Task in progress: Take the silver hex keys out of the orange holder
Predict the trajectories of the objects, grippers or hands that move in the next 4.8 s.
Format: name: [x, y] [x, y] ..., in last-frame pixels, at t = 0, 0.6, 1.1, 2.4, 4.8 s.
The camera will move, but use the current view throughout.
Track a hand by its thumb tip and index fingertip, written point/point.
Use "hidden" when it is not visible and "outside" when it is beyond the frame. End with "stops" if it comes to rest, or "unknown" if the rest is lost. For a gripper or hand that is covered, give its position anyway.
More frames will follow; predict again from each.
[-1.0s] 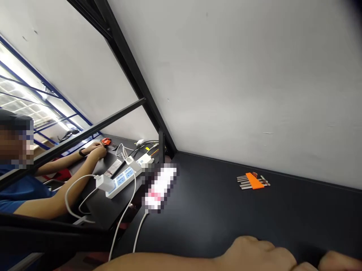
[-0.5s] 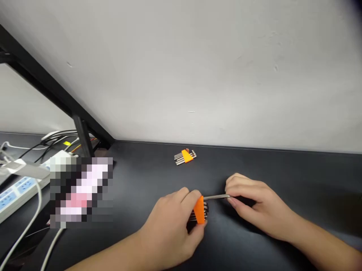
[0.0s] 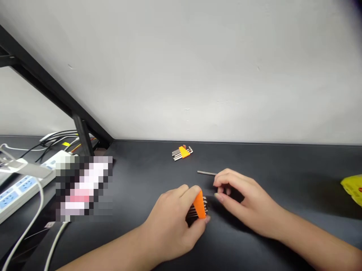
orange hex key holder: [199, 205] [202, 207] [199, 196] [200, 204] [195, 198]
large silver hex key: hidden [213, 198] [218, 184] [213, 175] [213, 175]
left hand: [203, 218]/[200, 205] [207, 221]/[203, 209] [206, 211]/[201, 197] [201, 216]/[202, 206] [198, 209]/[192, 208]
right hand: [219, 194]/[216, 192] [221, 207]/[212, 203] [225, 188]/[224, 189] [210, 206]/[204, 208] unknown

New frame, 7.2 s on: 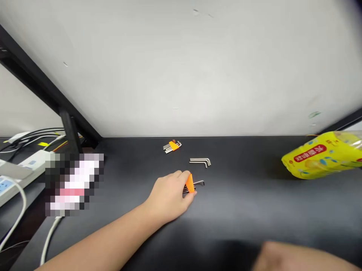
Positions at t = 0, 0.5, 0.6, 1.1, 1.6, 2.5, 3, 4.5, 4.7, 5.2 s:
orange hex key holder: [189, 184] [191, 185] [191, 184] [181, 174] [184, 176] [187, 177] [189, 180] [187, 178] stops
medium silver hex key: [199, 182] [199, 176] [199, 171] [196, 164] [197, 161] [200, 151] stops
thin silver hex key: hidden hidden hidden hidden hidden [195, 173] [193, 176] [197, 163] [200, 162] [197, 158]
left hand: [193, 191]/[188, 186] [189, 191]/[189, 185] [190, 191]/[190, 185] [182, 180]/[182, 176] [185, 183]/[186, 174] [187, 185]/[189, 181] [189, 189]/[192, 184] [189, 186]/[193, 178] [190, 185]/[193, 176] [187, 184]/[190, 179]
right hand: [228, 258]/[227, 250] [210, 174]/[205, 175] [207, 181]/[200, 177] [206, 168]/[207, 171] [205, 163]/[202, 160] [198, 181]/[201, 180] [200, 185]/[195, 188] [202, 166]/[200, 165] [205, 162]/[202, 162] [196, 183]/[192, 183]

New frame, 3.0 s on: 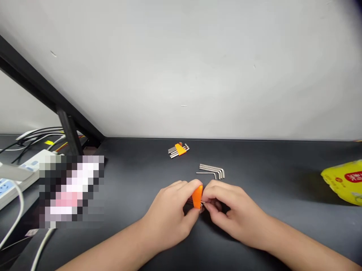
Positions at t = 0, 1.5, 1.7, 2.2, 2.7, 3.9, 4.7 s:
orange hex key holder: [197, 196] [195, 193] [196, 192] [194, 191] [191, 188] [189, 187] [194, 190]
thin silver hex key: [204, 202] [207, 175] [212, 174] stops
small silver hex key: hidden hidden hidden [201, 199] [202, 193] [211, 172] [212, 170]
left hand: [196, 207]/[201, 203] [197, 204]/[202, 193] [198, 203]/[202, 191] [195, 200]/[198, 195] [188, 199]/[194, 190] [189, 196]/[192, 188] [192, 198]/[199, 186]
right hand: [211, 207]/[204, 211] [213, 177]/[211, 175] [217, 172]/[213, 171] [206, 203]/[201, 203] [215, 199]/[210, 201] [218, 174]/[211, 167] [207, 200]/[200, 202]

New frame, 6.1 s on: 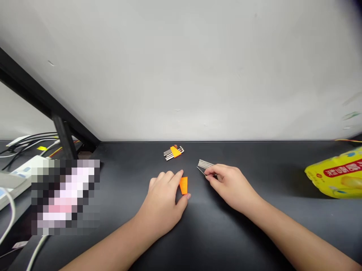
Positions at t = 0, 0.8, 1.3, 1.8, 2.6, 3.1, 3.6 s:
orange hex key holder: [184, 185] [182, 175] [182, 171] stops
left hand: [186, 193]/[184, 173] [185, 182]/[183, 170] [185, 178]/[182, 166] stops
right hand: [210, 176]/[205, 178] [207, 171]/[208, 174] [205, 176]/[207, 180] [212, 174]/[214, 180] [211, 169]/[209, 170] [207, 170]/[204, 169] [206, 172]/[205, 176]

